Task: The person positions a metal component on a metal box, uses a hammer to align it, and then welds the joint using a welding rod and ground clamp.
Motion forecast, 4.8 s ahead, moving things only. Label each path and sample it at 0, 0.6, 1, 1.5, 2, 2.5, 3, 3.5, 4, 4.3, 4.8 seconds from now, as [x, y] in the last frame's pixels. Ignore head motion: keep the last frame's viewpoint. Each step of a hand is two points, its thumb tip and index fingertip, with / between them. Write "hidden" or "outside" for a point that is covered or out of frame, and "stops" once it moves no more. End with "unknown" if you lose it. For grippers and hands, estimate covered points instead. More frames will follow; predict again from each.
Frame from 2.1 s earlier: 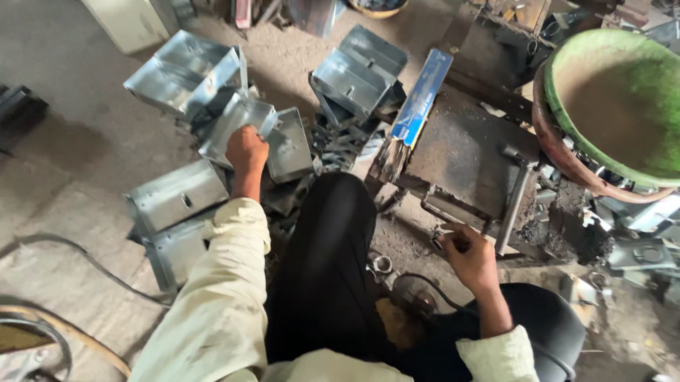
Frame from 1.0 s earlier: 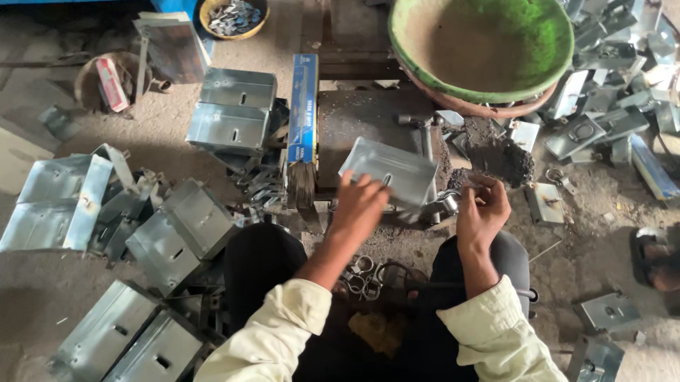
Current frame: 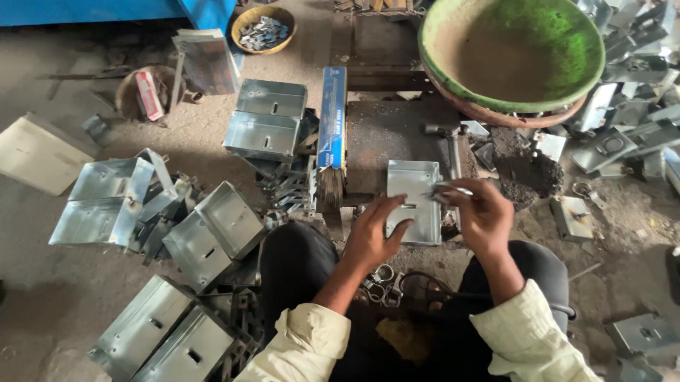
galvanized metal box with slot: [413, 202] [404, 199] [406, 190] [405, 198] [407, 197] [407, 194] [400, 184] [383, 141] [386, 141] [387, 144] [376, 135]
metal ring latch: [444, 193] [407, 181] [396, 199] [401, 205] [411, 203] [410, 200] [397, 192] hidden hidden hidden hidden
steel ball-peen hammer: [454, 154] [454, 154] [454, 154] [443, 162] [525, 254] [614, 343] [498, 204] [526, 227] [423, 170] [431, 168] [446, 172]
left hand: [413, 223]/[405, 199] [406, 192]/[394, 188] [405, 222]/[406, 213] [416, 249]/[405, 227] [420, 247]/[412, 226] [420, 242]/[413, 223] [417, 217]/[407, 199] [380, 98]/[372, 116] [389, 96]/[381, 121] [391, 99]/[383, 121] [357, 112]/[366, 130]
right hand: [457, 193]/[452, 183] [411, 195]/[414, 192] [402, 202]/[405, 194] [443, 202]/[457, 195] [486, 292]/[495, 262] [502, 276]/[494, 273] [477, 256]/[489, 234] [496, 264]/[534, 245] [421, 199]/[428, 173] [430, 181]/[436, 157] [469, 175]/[470, 160]

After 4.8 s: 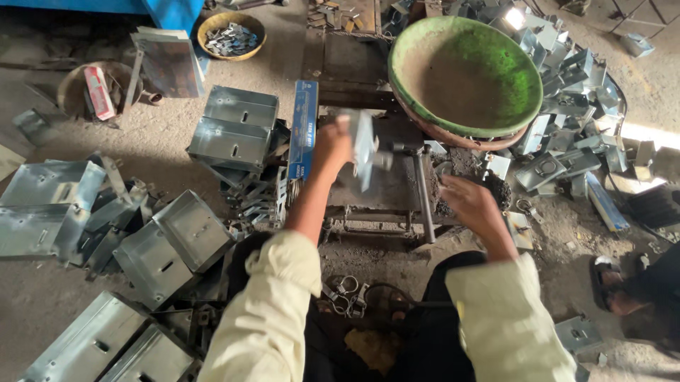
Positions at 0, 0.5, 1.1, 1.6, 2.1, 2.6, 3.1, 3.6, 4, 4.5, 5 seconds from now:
galvanized metal box with slot: [358, 146] [367, 169] [370, 167] [369, 165] [368, 163] stops
red and black welding electrode holder with rod: hidden hidden [593, 295] [528, 241] [521, 239] [545, 255] [461, 253] [458, 247] stops
left hand: [342, 123]/[349, 141] [342, 171]/[336, 172] [364, 153]/[369, 147] [367, 153]/[368, 146] [365, 149]/[365, 145] [365, 150]/[366, 147] [364, 149]/[368, 144] [366, 152]/[370, 146] [365, 151]/[369, 146] [362, 153]/[367, 146] [359, 155]/[366, 144]
right hand: [444, 191]/[445, 177] [547, 341]/[517, 362] [609, 306]/[599, 290] [493, 256]/[546, 241] [490, 260]/[538, 240] [496, 267]/[554, 261] [425, 275]/[472, 255] [422, 271]/[467, 249] stops

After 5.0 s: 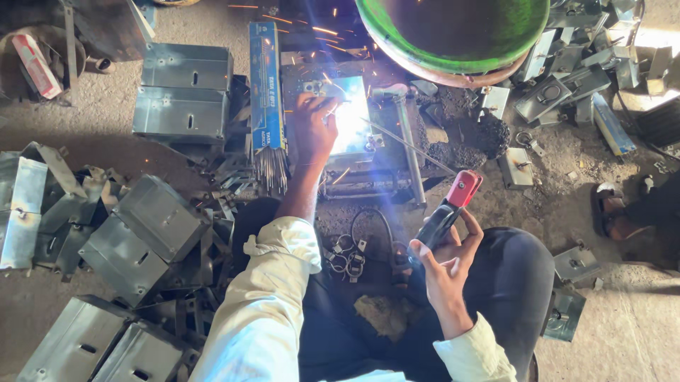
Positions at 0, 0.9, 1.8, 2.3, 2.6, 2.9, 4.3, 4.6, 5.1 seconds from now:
galvanized metal box with slot: [344, 118] [347, 121] [345, 119] [348, 120] [348, 121] [342, 127] [360, 177] [363, 153] [357, 133]
metal ring latch: hidden hidden hidden hidden hidden hidden [360, 180] [366, 161] hidden
red and black welding electrode holder with rod: [446, 210] [448, 211] [414, 228] [595, 251] [542, 305] [527, 294] hidden [524, 307] [536, 295]
left hand: [332, 113]/[338, 99] [336, 109]/[339, 101] [336, 110]/[344, 101] [336, 110]/[342, 100] [346, 131]/[318, 112] [377, 165]/[311, 146] [287, 213]/[369, 217] [314, 193]/[353, 184] [314, 164]/[305, 105]
right hand: [417, 243]/[461, 211] [412, 242]/[461, 211] [388, 253]/[432, 225] [601, 271]/[586, 246] [553, 297]/[531, 288] [550, 287]/[514, 293] [377, 228]/[387, 221] [622, 292]/[610, 284] [539, 274]/[518, 265]

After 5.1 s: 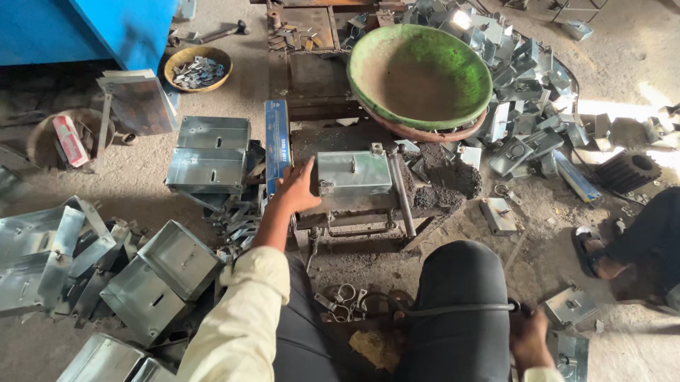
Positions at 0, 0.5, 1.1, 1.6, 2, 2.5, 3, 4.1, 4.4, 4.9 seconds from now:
red and black welding electrode holder with rod: [525, 311] [464, 230] [448, 234] [454, 232] [455, 226] [459, 227] [479, 226] [315, 243] [312, 243] [308, 244]
left hand: [318, 203]/[310, 155] [336, 234]/[328, 216] [393, 373]/[388, 357] [384, 381]/[388, 360] [383, 380]/[386, 360] [380, 378]/[383, 365] [385, 375]/[388, 357] [405, 352]/[409, 333] stops
right hand: [525, 292]/[506, 287] [434, 251]/[482, 229] [424, 253]/[465, 228] [436, 252]/[469, 228] [437, 249]/[470, 218] [447, 246]/[473, 218] [457, 241]/[491, 221] [329, 285]/[312, 240] stops

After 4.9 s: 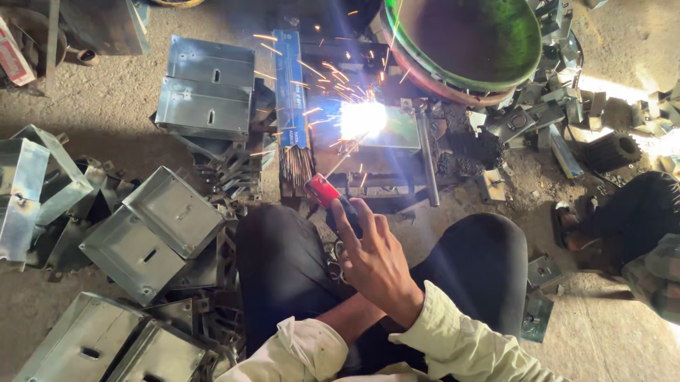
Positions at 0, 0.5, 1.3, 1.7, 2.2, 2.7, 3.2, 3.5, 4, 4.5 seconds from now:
galvanized metal box with slot: [379, 126] [379, 126] [379, 126] [379, 126] [379, 126] [379, 126] [379, 126] [379, 126] [363, 128] [356, 133]
red and black welding electrode holder with rod: [334, 204] [339, 204] [341, 217] [341, 214] [350, 214] [352, 212] [632, 285] [528, 309] [520, 304] [520, 304]
left hand: [394, 312]/[397, 295] [391, 311]/[394, 294] [392, 306]/[395, 289] [394, 305]/[396, 289] [392, 302]/[395, 286] [390, 301]/[392, 285] [382, 327]/[384, 310] [327, 134]/[333, 102] [332, 155]/[319, 97] [333, 162]/[317, 102]
right hand: [348, 253]/[337, 199] [354, 246]/[342, 198] [353, 260]/[343, 216] [355, 260]/[345, 213] [364, 260]/[351, 211] [357, 253]/[349, 212] [541, 283]/[591, 285] [518, 304]/[512, 302] [534, 304]/[530, 297] [559, 300]/[549, 288]

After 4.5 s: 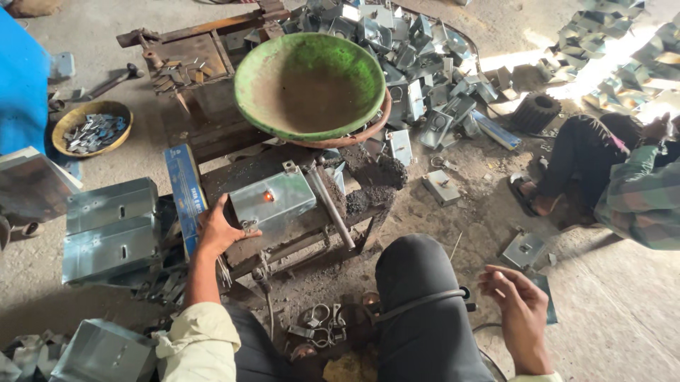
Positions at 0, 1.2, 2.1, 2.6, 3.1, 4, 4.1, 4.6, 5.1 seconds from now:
galvanized metal box with slot: [272, 203] [276, 197] [249, 224] [284, 214] [288, 217] [500, 260] [505, 310] [488, 190] hidden
left hand: [260, 238]/[225, 194] [245, 220]/[250, 227] [201, 238]/[215, 245] [254, 249]/[224, 212] [269, 234]/[253, 228] [364, 302]/[361, 268] [314, 302]/[314, 278] [267, 311]/[274, 300] outside
right hand: [500, 276]/[490, 268] [444, 279]/[433, 276] [448, 285]/[439, 279] [423, 288]/[414, 281] [389, 304]/[380, 298] [504, 282]/[510, 271] [517, 315]/[521, 308] [542, 201]/[542, 183] [289, 255]/[276, 252]

